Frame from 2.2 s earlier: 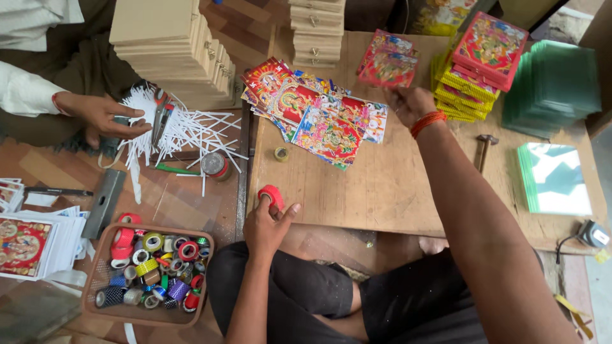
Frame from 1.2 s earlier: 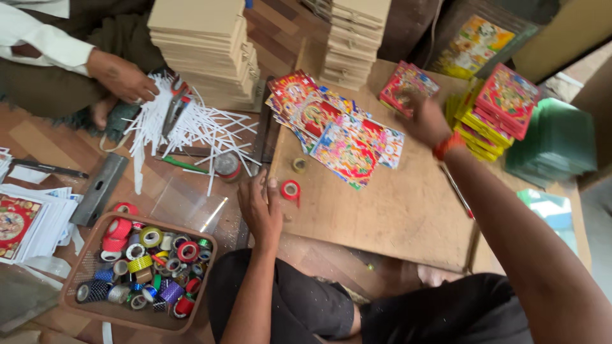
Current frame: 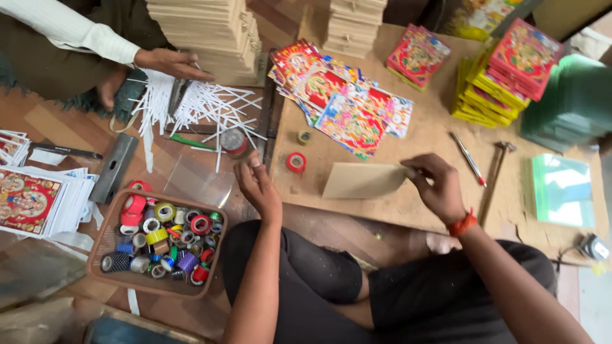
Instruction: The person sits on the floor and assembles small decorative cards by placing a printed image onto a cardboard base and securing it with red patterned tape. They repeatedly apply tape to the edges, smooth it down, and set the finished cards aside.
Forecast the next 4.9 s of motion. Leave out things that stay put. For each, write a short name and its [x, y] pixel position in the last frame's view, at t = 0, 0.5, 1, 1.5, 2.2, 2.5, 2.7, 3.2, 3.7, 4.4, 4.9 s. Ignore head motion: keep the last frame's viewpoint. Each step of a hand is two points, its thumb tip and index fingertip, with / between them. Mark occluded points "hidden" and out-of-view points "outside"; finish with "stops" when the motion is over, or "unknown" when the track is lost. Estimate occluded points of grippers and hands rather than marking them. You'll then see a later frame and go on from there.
plain cardboard base: [365, 181] [399, 200] [399, 200] [399, 200] [416, 209] hidden hidden hidden hidden hidden hidden
colorful printed deity picture: [351, 124] [351, 124] [359, 125] [357, 203] [358, 199] [358, 200] [359, 199] [357, 199] stops
left hand: [256, 161]/[258, 153] [336, 227]/[338, 204] [333, 218]/[323, 191] [336, 227]/[334, 201] [336, 221]/[335, 201] [336, 218]/[332, 195] [334, 217]/[327, 192] [324, 210]/[321, 199] [322, 208]/[321, 199] [318, 210]/[316, 198] [315, 208]/[308, 195]
right hand: [409, 173]/[405, 165] [372, 150]/[381, 121] [395, 129]/[396, 123] [392, 210]/[395, 194] [387, 235]/[387, 223] [385, 235]/[387, 223] [386, 234]/[387, 222] [389, 233]/[388, 219] [394, 235]/[397, 215] [530, 216]/[567, 208] [518, 222]/[545, 188]

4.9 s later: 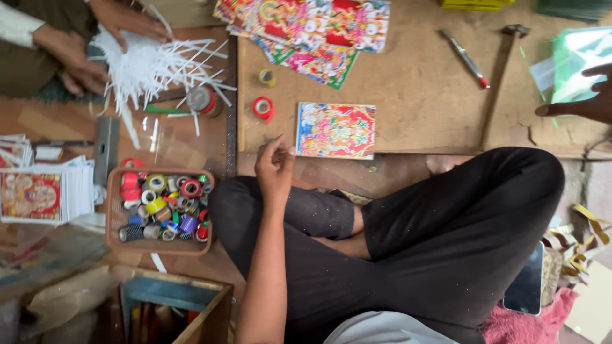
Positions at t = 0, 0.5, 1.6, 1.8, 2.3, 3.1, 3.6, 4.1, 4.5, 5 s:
red patterned tape roll: [263, 108] [263, 108] [263, 108] [263, 108] [263, 108] [264, 109] [348, 167] [368, 186] [377, 173] [377, 169]
clear rectangular glass sheet: [579, 72] [328, 130] [336, 129] stops
left hand: [292, 149]/[283, 138] [283, 146]/[276, 132] [304, 156]/[301, 144] [303, 154]/[299, 146] [298, 147]/[293, 144] [274, 112]/[265, 107] [355, 178]/[334, 135] [320, 166]/[316, 170] [290, 147]/[286, 150] [292, 146]/[286, 148]
right hand: [529, 121]/[565, 71] [358, 161]/[345, 118] [371, 160]/[367, 153] [369, 161]/[365, 152] [364, 163]/[361, 153] [385, 155]/[393, 138] [359, 178]/[359, 168] [368, 196]/[366, 178] [384, 184]/[373, 167] [385, 181]/[372, 164]

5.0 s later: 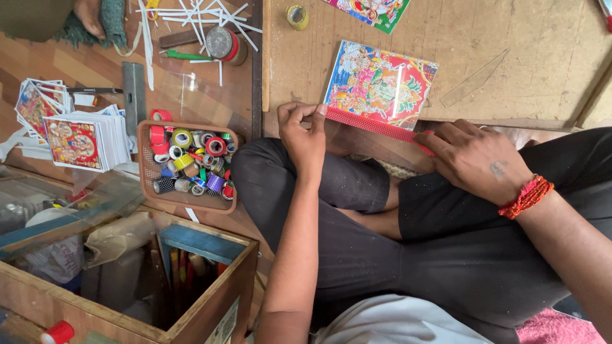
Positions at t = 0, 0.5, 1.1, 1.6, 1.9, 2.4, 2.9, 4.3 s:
colorful printed deity picture: [380, 86] [380, 86] [380, 86] [380, 86] [380, 86] [380, 86] [380, 86] [370, 97]
clear rectangular glass sheet: [380, 86] [380, 86] [380, 86] [380, 86] [380, 86] [380, 86] [380, 86] [370, 97]
left hand: [324, 106]/[317, 108] [325, 106]/[318, 110] [325, 106]/[318, 110] [326, 105]/[318, 111] [327, 106]/[309, 97] [414, 131]/[377, 82] [323, 97]/[315, 71] [327, 128]/[343, 96]
right hand: [434, 159]/[420, 136] [438, 158]/[418, 134] [438, 155]/[414, 131] [409, 125]/[405, 108] [411, 126]/[403, 105] [422, 126]/[403, 105] [424, 121]/[403, 107] [373, 136]/[357, 92]

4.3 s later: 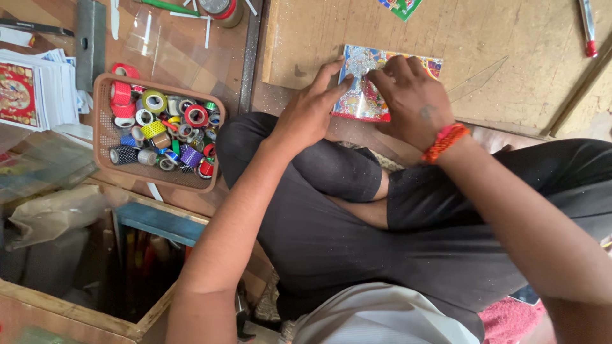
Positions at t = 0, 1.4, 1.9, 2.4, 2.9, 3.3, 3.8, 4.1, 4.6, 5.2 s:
red patterned tape roll: hidden [470, 102] [436, 111] [456, 153] [392, 146] [380, 142] [359, 144] stops
colorful printed deity picture: [378, 84] [402, 128] [423, 181] [448, 195] [438, 182] [426, 181] [418, 183] [439, 194] [439, 203] [447, 205]
clear rectangular glass sheet: [378, 84] [402, 128] [423, 181] [448, 195] [438, 182] [426, 181] [418, 183] [439, 194] [439, 203] [447, 205]
left hand: [328, 110]/[353, 79] [377, 122]/[369, 95] [446, 136]/[431, 118] [441, 194]/[467, 126] [440, 199]/[390, 110] [425, 180]/[376, 116] [413, 182]/[353, 118] [412, 176]/[350, 115] [399, 180]/[348, 111] [399, 180]/[350, 116]
right hand: [376, 124]/[370, 76] [415, 140]/[421, 129] [434, 190]/[451, 184] [452, 200]/[465, 192] [450, 198]/[462, 188] [438, 202]/[458, 175] [444, 196]/[441, 169] [486, 211]/[496, 199] [503, 231]/[503, 214] [520, 231]/[571, 258]

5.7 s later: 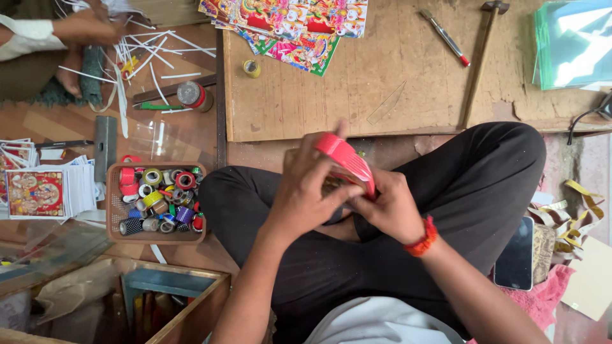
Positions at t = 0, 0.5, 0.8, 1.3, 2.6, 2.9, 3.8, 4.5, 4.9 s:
red patterned tape roll: [330, 145] [273, 131] [277, 141] [283, 142] [319, 145] [280, 131] [259, 93] [258, 97] [257, 107]
colorful printed deity picture: [346, 183] [354, 182] [360, 185] [364, 185] [371, 194] [343, 168] [315, 106] [329, 110] [328, 115]
clear rectangular glass sheet: [346, 183] [354, 182] [360, 185] [364, 185] [371, 194] [343, 168] [315, 106] [329, 110] [328, 115]
left hand: [359, 190]/[334, 128] [305, 138]/[276, 109] [316, 145]/[276, 116] [321, 147]/[283, 119] [348, 152]/[317, 123] [317, 133]/[277, 107] [296, 87]/[249, 72] [297, 91]/[247, 76] [297, 102]/[248, 85]
right hand: [350, 196]/[350, 177] [356, 180]/[364, 166] [363, 181]/[372, 167] [366, 184]/[375, 171] [356, 167]/[350, 142] [361, 163]/[364, 146] [335, 105]/[308, 87] [405, 105]/[389, 84] [404, 98]/[396, 87]

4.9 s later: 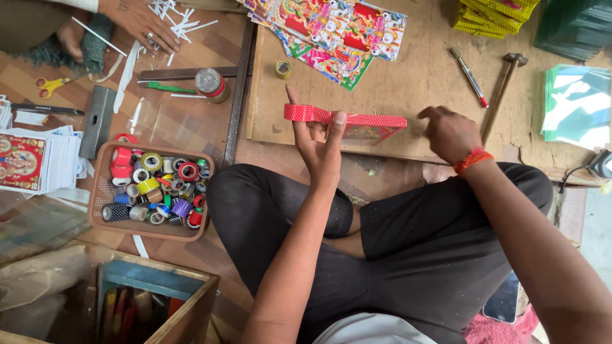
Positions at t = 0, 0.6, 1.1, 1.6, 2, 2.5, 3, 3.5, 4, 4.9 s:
red patterned tape roll: [297, 113] [299, 115] [299, 115] [300, 115] [299, 116] [300, 111] [299, 113] [300, 116] [304, 124] [306, 122]
colorful printed deity picture: [368, 134] [365, 134] [366, 133] [362, 131] [369, 133] [369, 131] [365, 131] [364, 131] [352, 131] [357, 132]
clear rectangular glass sheet: [368, 134] [365, 134] [366, 133] [362, 131] [369, 133] [369, 131] [365, 131] [364, 131] [352, 131] [357, 132]
narrow clear glass shard: hidden [426, 94] [421, 97] [396, 109] [409, 89] [420, 89] [432, 89] [432, 89] hidden hidden
left hand: [342, 115]/[290, 89] [344, 119]/[293, 90] [344, 119]/[294, 91] [345, 119]/[295, 89] [344, 120]/[295, 90] [342, 116]/[297, 88] [342, 116]/[294, 91] [340, 114]/[293, 92] [344, 129]/[295, 102] [346, 130]/[297, 99]
right hand: [427, 128]/[421, 116] [396, 108]/[413, 101] [397, 103]/[414, 101] [376, 114]/[394, 111] [405, 96]/[421, 93] [401, 136]/[409, 114] [383, 133]/[381, 115] [382, 130]/[395, 108] [360, 129]/[358, 117] [367, 132]/[369, 115]

